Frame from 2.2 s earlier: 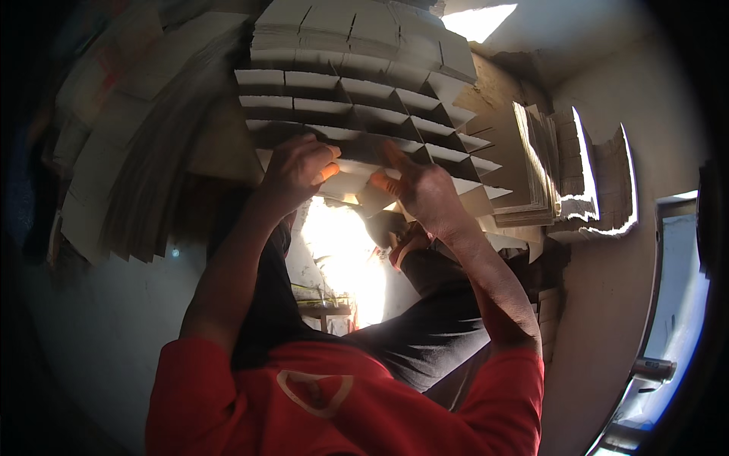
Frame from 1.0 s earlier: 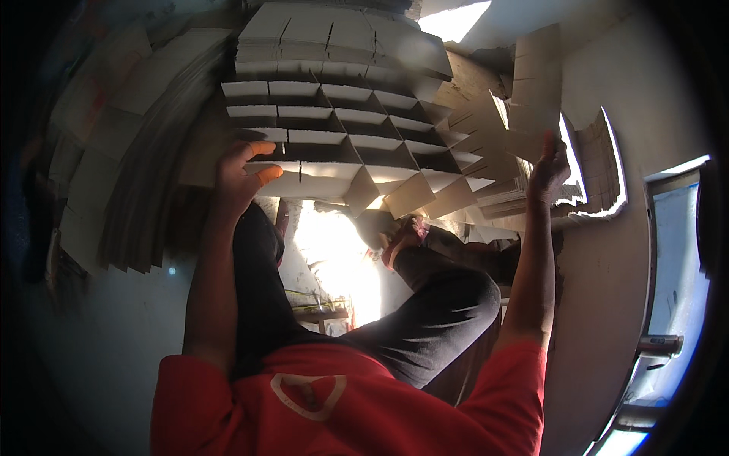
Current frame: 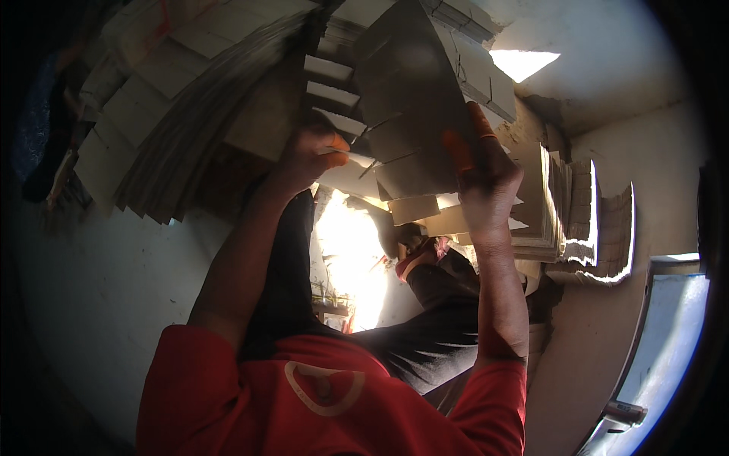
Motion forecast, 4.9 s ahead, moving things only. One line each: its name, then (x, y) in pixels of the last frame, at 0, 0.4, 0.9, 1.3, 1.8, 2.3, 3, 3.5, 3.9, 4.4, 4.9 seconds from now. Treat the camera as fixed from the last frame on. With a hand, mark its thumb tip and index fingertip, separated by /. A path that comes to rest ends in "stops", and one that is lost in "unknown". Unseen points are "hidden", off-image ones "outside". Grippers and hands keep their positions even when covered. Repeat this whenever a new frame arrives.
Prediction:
cardboard divider grid: (359, 131) (423, 145) (414, 141) (410, 142) (405, 141) (373, 136) (146, 109) (200, 65) (219, 51) stops
short slotted cardboard sheet: (412, 103) (385, 112) (375, 108) (364, 136) (372, 139) hidden hidden hidden hidden hidden hidden
short slotted cardboard sheet: hidden hidden hidden hidden hidden (524, 195) (524, 195) (522, 194) (544, 175) (592, 153) (565, 157)
left hand: (346, 162)/(346, 150) (347, 161)/(346, 151) (347, 160)/(347, 149) (349, 165)/(349, 149) (349, 135)/(375, 89) (343, 129)/(351, 129) (171, 103)/(160, 88) (219, 97)/(210, 79) (329, 105)/(332, 81) (457, 84)/(464, 67) (454, 80)/(453, 80)
right hand: (452, 139)/(472, 104) (408, 145)/(415, 105) (388, 160)/(394, 117) (370, 188)/(380, 150) (453, 126)/(474, 112) (404, 202)/(414, 184) (516, 191)/(526, 183) (524, 217)/(541, 214) (545, 206)/(550, 211) (543, 195)/(551, 194) (547, 193)/(549, 196)

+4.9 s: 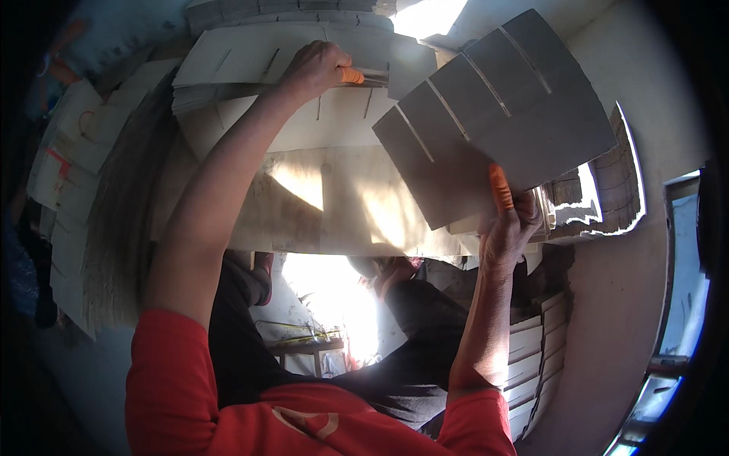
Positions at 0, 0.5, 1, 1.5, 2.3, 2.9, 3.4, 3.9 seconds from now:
short slotted cardboard sheet: (496, 123) (489, 128) (481, 127) (449, 135) (453, 126) (459, 122) (454, 119) (450, 120)
long slotted cardboard strip: (302, 57) (295, 92) (288, 142) (289, 212) (302, 199) (302, 205) (293, 212) (293, 221)
long slotted cardboard strip: hidden (294, 59) (294, 59) (294, 59) (285, 73) (274, 93) (263, 102) (258, 118)
left hand: (336, 74)/(332, 74) (351, 106)/(354, 102) (358, 170)/(368, 156) (365, 190)/(353, 158) (326, 94)/(337, 81) (316, 99)/(329, 83) (303, 105)/(319, 81) (299, 113)/(314, 86)
right hand: (496, 176)/(500, 179) (469, 179)/(470, 181) (446, 177)/(450, 177) (422, 179)/(421, 185) (419, 176)/(421, 181) (416, 181)/(420, 178) (415, 182)/(421, 175) (413, 186)/(416, 182)

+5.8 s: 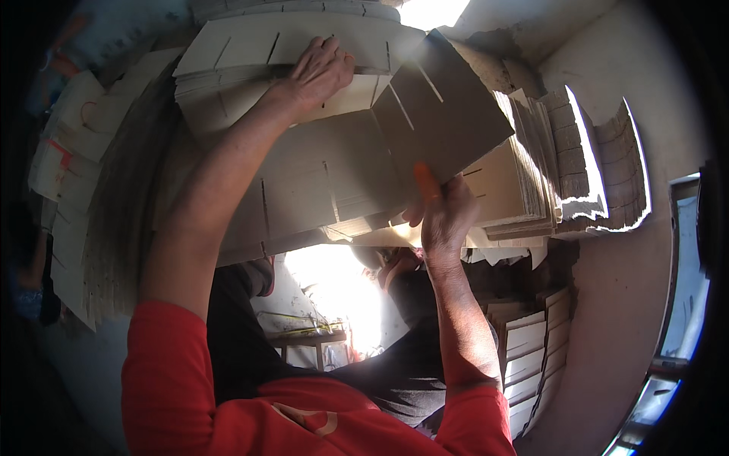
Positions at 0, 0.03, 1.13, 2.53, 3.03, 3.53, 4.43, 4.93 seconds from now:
short slotted cardboard sheet: (439, 120) (438, 119) (447, 119) (457, 129) (447, 127) (448, 127) (448, 126) (440, 136)
long slotted cardboard strip: (296, 46) (295, 45) (295, 89) (330, 196) (324, 187) (324, 182) (320, 205) hidden
long slotted cardboard strip: hidden hidden (297, 31) (292, 52) (290, 54) (298, 55) (295, 98) (298, 161)
left hand: (320, 71)/(330, 65) (317, 71)/(328, 65) (347, 111)/(354, 103) (327, 63)/(326, 59) (328, 51)/(329, 49) (347, 54)/(351, 43) (351, 130)/(371, 112) (362, 200)/(382, 180)
right hand: (423, 169)/(423, 175) (423, 169)/(422, 175) (427, 165)/(426, 174) (445, 173)/(445, 185) (429, 175)/(429, 170) (431, 171)/(433, 161) (429, 169)/(429, 171) (430, 170)/(441, 181)

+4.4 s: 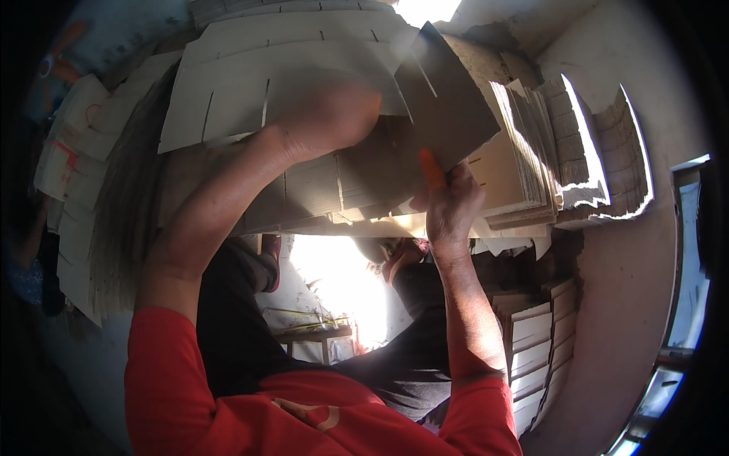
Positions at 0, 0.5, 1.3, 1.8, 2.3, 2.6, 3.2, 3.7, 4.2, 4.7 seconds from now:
short slotted cardboard sheet: (444, 114) (437, 125) (431, 127) (432, 125) (437, 122) (422, 115) (420, 147) (417, 148) (427, 178) (430, 180)
long slotted cardboard strip: hidden hidden hidden hidden hidden hidden (306, 184) (310, 175) (310, 167) (319, 172)
long slotted cardboard strip: hidden hidden hidden hidden hidden hidden (313, 160) (319, 151) (313, 138) (323, 142)
long slotted cardboard strip: (319, 182) hidden hidden hidden hidden hidden (317, 136) (325, 134) (319, 125) (327, 126)
long slotted cardboard strip: (296, 91) (299, 149) (324, 162) (324, 172) (300, 196) (303, 168) (312, 112) (322, 113) stops
long slotted cardboard strip: (302, 28) (302, 28) (294, 50) (311, 63) (313, 112) (294, 154) (306, 86) (303, 91) (299, 96) (305, 93)
short slotted cardboard sheet: (499, 171) (499, 171) (499, 171) (499, 171) (499, 171) (499, 171) (499, 171) (499, 171) (499, 171) (482, 157)
left hand: (352, 123)/(370, 104) (363, 189)/(383, 169) (342, 56)/(341, 50) (356, 88)/(372, 68) (370, 152)/(391, 129) (366, 189)/(381, 155) (274, 157)/(263, 127) (260, 120)/(270, 108) (274, 149)/(280, 124) (291, 158)/(284, 153)
right hand: (427, 156)/(428, 159) (429, 158)/(440, 168) (423, 162)/(430, 174) (421, 167)/(434, 176) (431, 164)/(467, 121) (425, 170)/(460, 111) (420, 96)/(424, 77) (449, 214)/(444, 174) (452, 188)/(437, 156) (505, 164)/(522, 151)

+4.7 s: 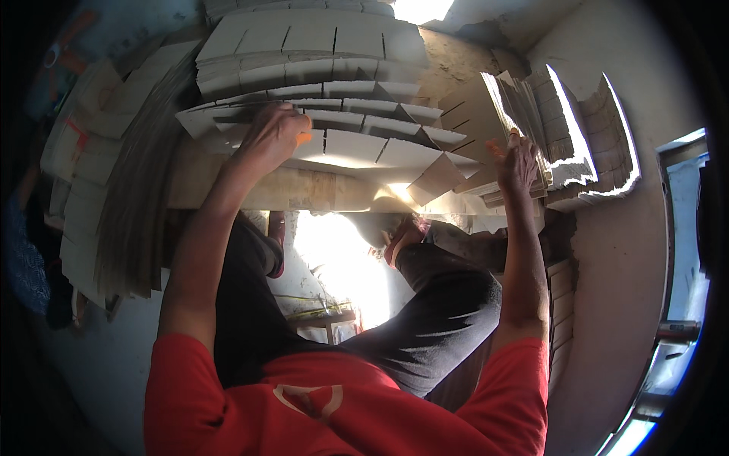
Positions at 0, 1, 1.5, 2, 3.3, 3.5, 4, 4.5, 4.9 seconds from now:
short slotted cardboard sheet: (431, 154) hidden hidden hidden hidden hidden (410, 124) (425, 143) (422, 145)
long slotted cardboard strip: (330, 148) (319, 173) (318, 172) (318, 169) (311, 189) (314, 190) (317, 187) (324, 177) (321, 178)
long slotted cardboard strip: (336, 120) (307, 122) (307, 122) (309, 134) (305, 150) (307, 148) (312, 149) (323, 143) (319, 144)
long slotted cardboard strip: (339, 105) (305, 104) (305, 104) (306, 110) (300, 123) (302, 121) (307, 120) (320, 116) (315, 117)
long slotted cardboard strip: (336, 90) (304, 91) (304, 91) (302, 93) (301, 97) (303, 96) (308, 94) stops
long slotted cardboard strip: (325, 73) (290, 75) (290, 75) (290, 75) hidden hidden (312, 72) (310, 74) (303, 75)
short slotted cardboard sheet: (476, 131) (426, 81) (382, 96) (381, 96) (340, 109) (329, 112) (334, 131) (368, 144) (361, 147)
short slotted cardboard sheet: hidden hidden hidden hidden (456, 109) (456, 109) (456, 109) (475, 137) (495, 109)
left hand: (305, 136)/(299, 130) (315, 166)/(316, 152) (315, 168)/(316, 156) (289, 130)/(302, 120) (296, 101)/(295, 90) (290, 103)/(291, 91) (292, 95)/(295, 83) (268, 143)/(269, 120) (269, 153)/(263, 132)
right hand: (497, 145)/(512, 133) (500, 112)/(508, 73) (454, 132)/(465, 90) (456, 132)/(470, 88) (430, 148)/(436, 96) (420, 149)/(418, 95) (389, 173)/(373, 137) (502, 156)/(520, 144) (512, 147)/(527, 153)

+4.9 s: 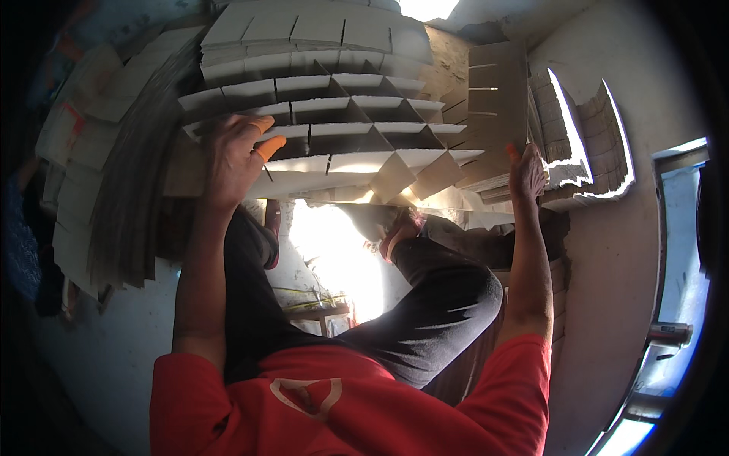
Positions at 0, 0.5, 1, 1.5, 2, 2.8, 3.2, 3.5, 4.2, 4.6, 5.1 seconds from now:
long slotted cardboard strip: (325, 168) (317, 170) (306, 178) (310, 176) (307, 173) (318, 168) (320, 168) (307, 167) (274, 179) (274, 177) hidden
long slotted cardboard strip: (325, 133) (306, 135) hidden hidden hidden (309, 134) (312, 133) (300, 133) hidden hidden hidden
long slotted cardboard strip: (322, 106) (299, 110) hidden hidden hidden (306, 105) (308, 106) (287, 107) hidden hidden hidden
long slotted cardboard strip: (319, 84) (289, 87) hidden hidden hidden (306, 83) (305, 83) (275, 85) hidden hidden hidden
long slotted cardboard strip: (317, 63) (271, 66) hidden hidden hidden (303, 63) (301, 64) (258, 68) hidden hidden hidden
short slotted cardboard sheet: (498, 108) (430, 54) (301, 93) (274, 106) (251, 120) (314, 138) (316, 140) (303, 150) hidden hidden hidden
short slotted cardboard sheet: hidden hidden hidden (443, 120) (443, 120) (478, 133) (512, 91) (430, 36) (219, 109) (203, 121) (206, 128)
left hand: (273, 141)/(268, 119) (296, 168)/(288, 140) (287, 173)/(288, 167) (291, 177)/(298, 159) (298, 171)/(298, 158) (268, 177)/(255, 148) (260, 175)/(248, 148) (256, 176)/(250, 154) (259, 174)/(255, 165) (261, 173)/(257, 160) (260, 171)/(258, 156)
right hand: (512, 147)/(525, 153) (501, 107)/(520, 74) (413, 124)/(427, 67) (378, 133)/(375, 85) (344, 148)/(332, 88) (496, 152)/(514, 142) (526, 137)/(538, 137) (483, 85)/(511, 51) (311, 117)/(316, 59) (287, 124)/(276, 70) (281, 159)/(268, 110)

